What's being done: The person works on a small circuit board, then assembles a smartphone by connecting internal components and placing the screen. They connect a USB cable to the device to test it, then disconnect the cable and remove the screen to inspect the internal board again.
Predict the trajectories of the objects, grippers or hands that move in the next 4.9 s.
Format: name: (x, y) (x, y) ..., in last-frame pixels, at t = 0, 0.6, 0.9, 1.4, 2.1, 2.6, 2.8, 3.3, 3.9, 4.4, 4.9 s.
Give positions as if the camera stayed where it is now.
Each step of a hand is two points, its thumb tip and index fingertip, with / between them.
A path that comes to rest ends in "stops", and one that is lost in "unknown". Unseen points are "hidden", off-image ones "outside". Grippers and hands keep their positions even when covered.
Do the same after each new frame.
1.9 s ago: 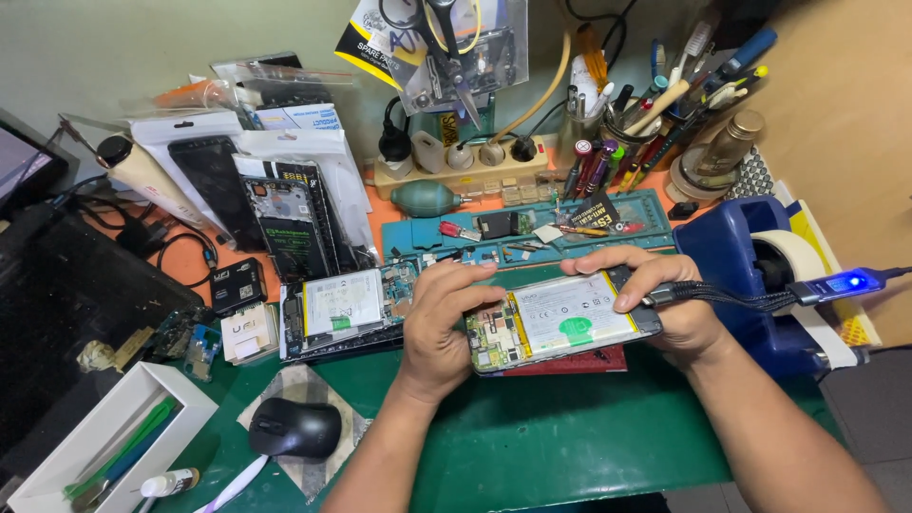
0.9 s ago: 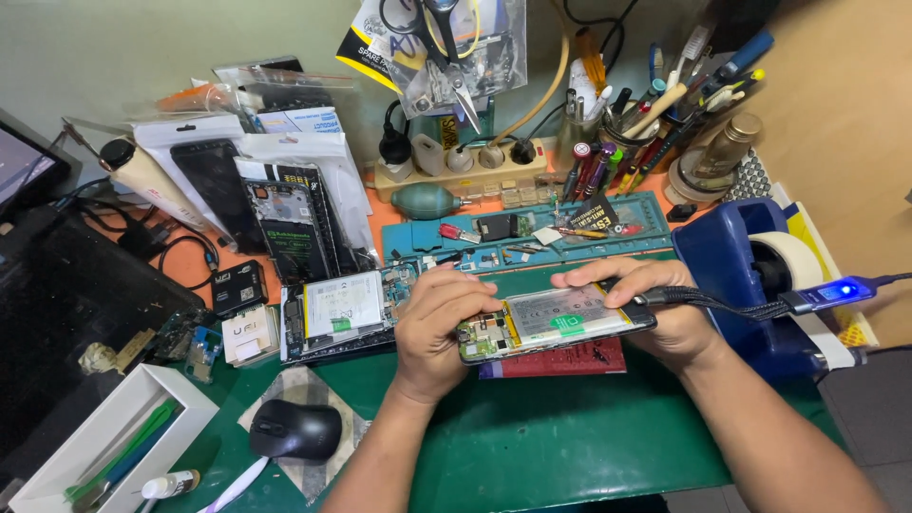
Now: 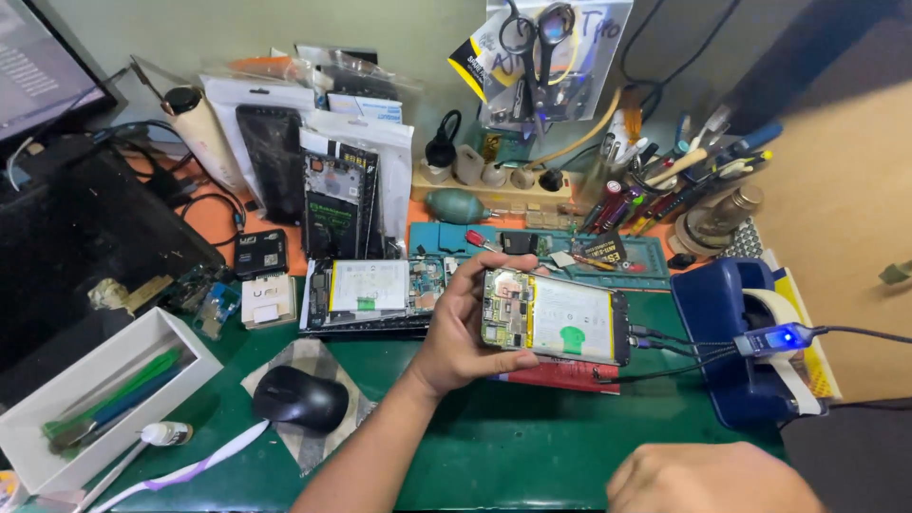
black smartphone with open back and exposed battery: (556, 316) (553, 326) (558, 334) (545, 347) (547, 352) (538, 325) (498, 284) (475, 282) stops
braided USB cable with blue-lit tester: (755, 343) (747, 346) (754, 362) (758, 387) (756, 388) (768, 380) (755, 321) (761, 305) (770, 326) (766, 322) (760, 320)
small green phone circuit board: (506, 309) (514, 323) (525, 329) (514, 322) (520, 327) (491, 304) (438, 271) (412, 262) stops
left hand: (533, 360)/(508, 264) (534, 376)/(529, 280) (534, 388)/(540, 285) (522, 384)/(526, 270) (526, 391)/(537, 277) (508, 359)/(497, 255) (454, 314)/(434, 229) (413, 302)/(417, 224) (409, 301)/(419, 224) (419, 303)/(417, 224) (431, 304)/(420, 229)
right hand: outside (521, 440)/(572, 406) (515, 437)/(550, 394) (538, 463)/(579, 396) (543, 461)/(580, 395) (545, 395)/(574, 340) (602, 331)/(607, 299) (595, 326)/(604, 321) (605, 330)/(600, 306) (598, 320)/(597, 300) (596, 312)/(593, 298)

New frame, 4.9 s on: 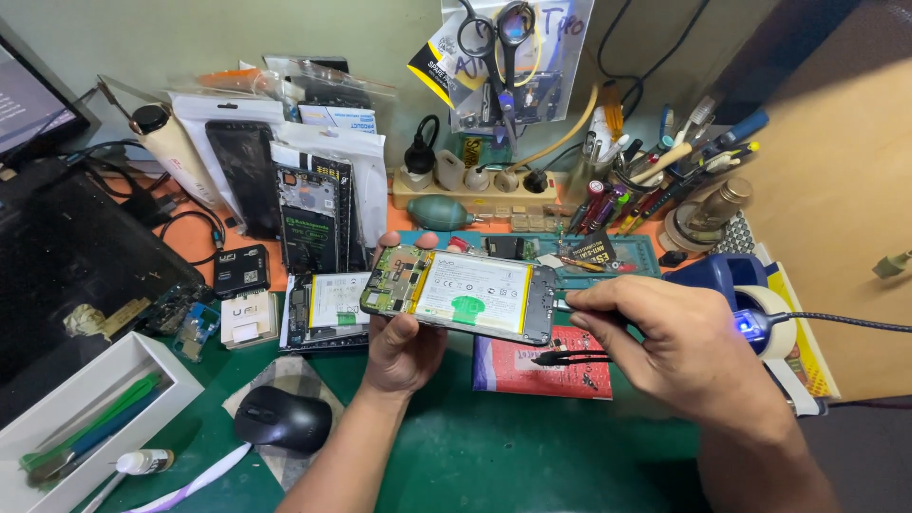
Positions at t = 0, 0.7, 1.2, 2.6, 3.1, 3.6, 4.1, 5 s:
black smartphone with open back and exposed battery: (459, 294) (477, 286) (524, 265) (537, 290) (533, 293) (530, 292) (527, 294) (503, 282)
braided USB cable with blue-lit tester: (750, 325) (763, 324) (778, 309) (777, 281) (776, 277) (777, 277) (777, 276) hidden
small green phone circuit board: (395, 279) (413, 274) hidden hidden hidden hidden hidden hidden
left hand: (410, 319)/(399, 240) (432, 279)/(423, 249) (452, 289)/(441, 288) (473, 290)/(483, 275) (482, 302)/(481, 273) (480, 302)/(479, 273) (480, 301)/(479, 273) (444, 261)/(451, 251)
right hand: (581, 320)/(577, 307) (591, 309)/(585, 293) (621, 280)/(621, 280) (631, 307)/(629, 294) (629, 312)/(628, 299) stops

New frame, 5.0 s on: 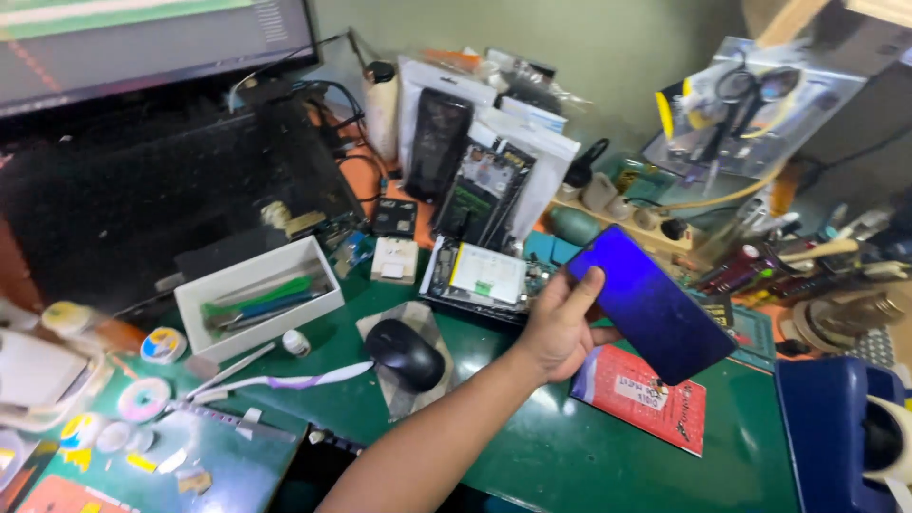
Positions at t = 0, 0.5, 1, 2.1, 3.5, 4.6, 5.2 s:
black smartphone with open back and exposed battery: (650, 305) (657, 310) (622, 346) (669, 359) (716, 363) (683, 390) (705, 376)
small green phone circuit board: hidden hidden (618, 287) (679, 331) hidden (688, 358) (716, 365)
left hand: (600, 268)/(603, 262) (603, 277)/(608, 270) (598, 294)/(656, 317) (655, 343)/(676, 372) (709, 377)/(703, 357) (692, 387)/(700, 368) (679, 405)/(717, 341)

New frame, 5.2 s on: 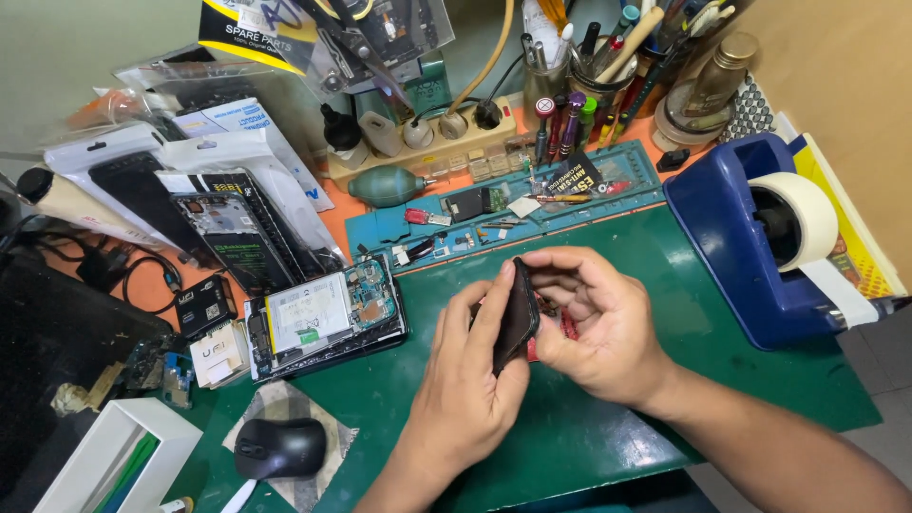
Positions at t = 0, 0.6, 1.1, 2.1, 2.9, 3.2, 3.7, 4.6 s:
black smartphone with open back and exposed battery: (516, 316) (478, 314) (468, 305) (534, 330) (486, 311) stops
small green phone circuit board: (518, 298) (541, 295) (545, 245) (536, 278) (527, 299) stops
left hand: (513, 358)/(508, 269) (494, 344)/(483, 275) (493, 309)/(430, 245) (549, 351)/(529, 302) (503, 325)/(492, 277) stops
right hand: (527, 328)/(531, 261) (575, 313)/(551, 258) (574, 254)/(545, 203) (549, 281)/(527, 249) (539, 305)/(515, 272) stops

